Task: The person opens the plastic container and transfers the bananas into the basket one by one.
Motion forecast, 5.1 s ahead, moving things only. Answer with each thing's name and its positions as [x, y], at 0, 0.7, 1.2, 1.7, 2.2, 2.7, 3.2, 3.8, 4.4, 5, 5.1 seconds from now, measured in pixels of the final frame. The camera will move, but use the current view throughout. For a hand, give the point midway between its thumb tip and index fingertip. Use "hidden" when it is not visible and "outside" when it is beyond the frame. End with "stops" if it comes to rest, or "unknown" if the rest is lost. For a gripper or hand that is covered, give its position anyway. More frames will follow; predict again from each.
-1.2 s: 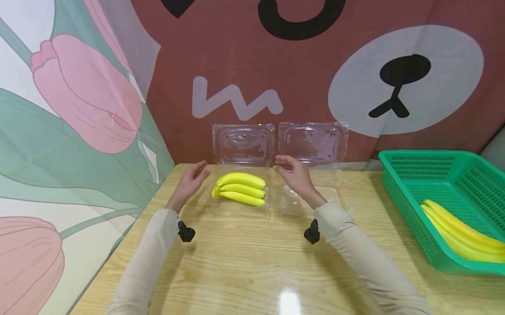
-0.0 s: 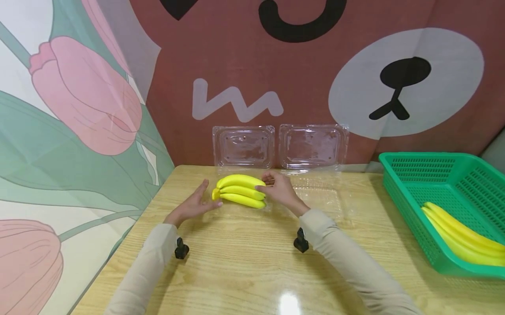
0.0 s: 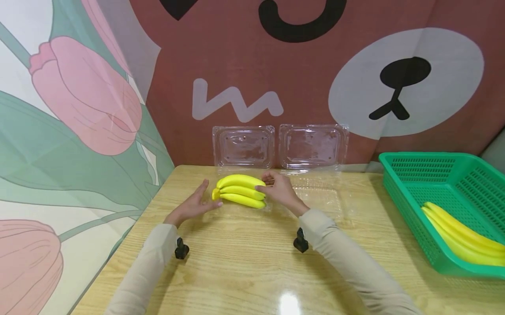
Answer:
bunch of yellow bananas: [241, 191] [240, 191] [241, 191] [242, 190] [244, 185] [248, 182] [255, 181] [266, 181] [276, 181] [288, 180] [292, 180]
right hand: [260, 183] [258, 185] [258, 185] [260, 182] [262, 179] [267, 176] [277, 174] [288, 174] [299, 174] [314, 174] [317, 173]

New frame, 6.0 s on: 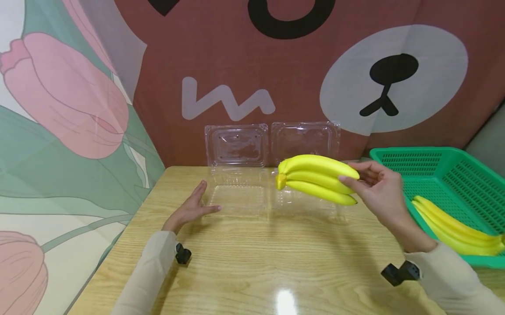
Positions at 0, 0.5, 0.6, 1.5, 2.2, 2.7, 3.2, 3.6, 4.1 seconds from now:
bunch of yellow bananas: [319, 179] [344, 177] [353, 177] [422, 166] hidden hidden hidden [454, 178] [453, 179]
right hand: [347, 171] [376, 171] [387, 170] [469, 158] unknown

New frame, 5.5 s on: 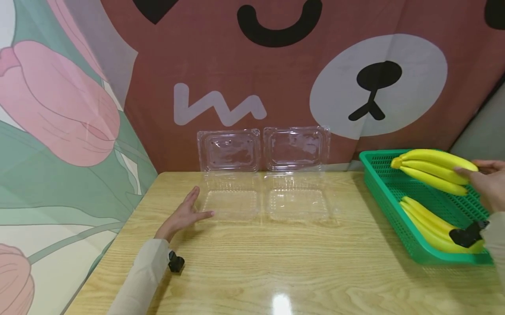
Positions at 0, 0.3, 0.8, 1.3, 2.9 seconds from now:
bunch of yellow bananas: [434, 171] [430, 176] [423, 182] [422, 186] [418, 188]
right hand: [470, 162] [465, 166] [454, 179] [458, 180] [457, 186]

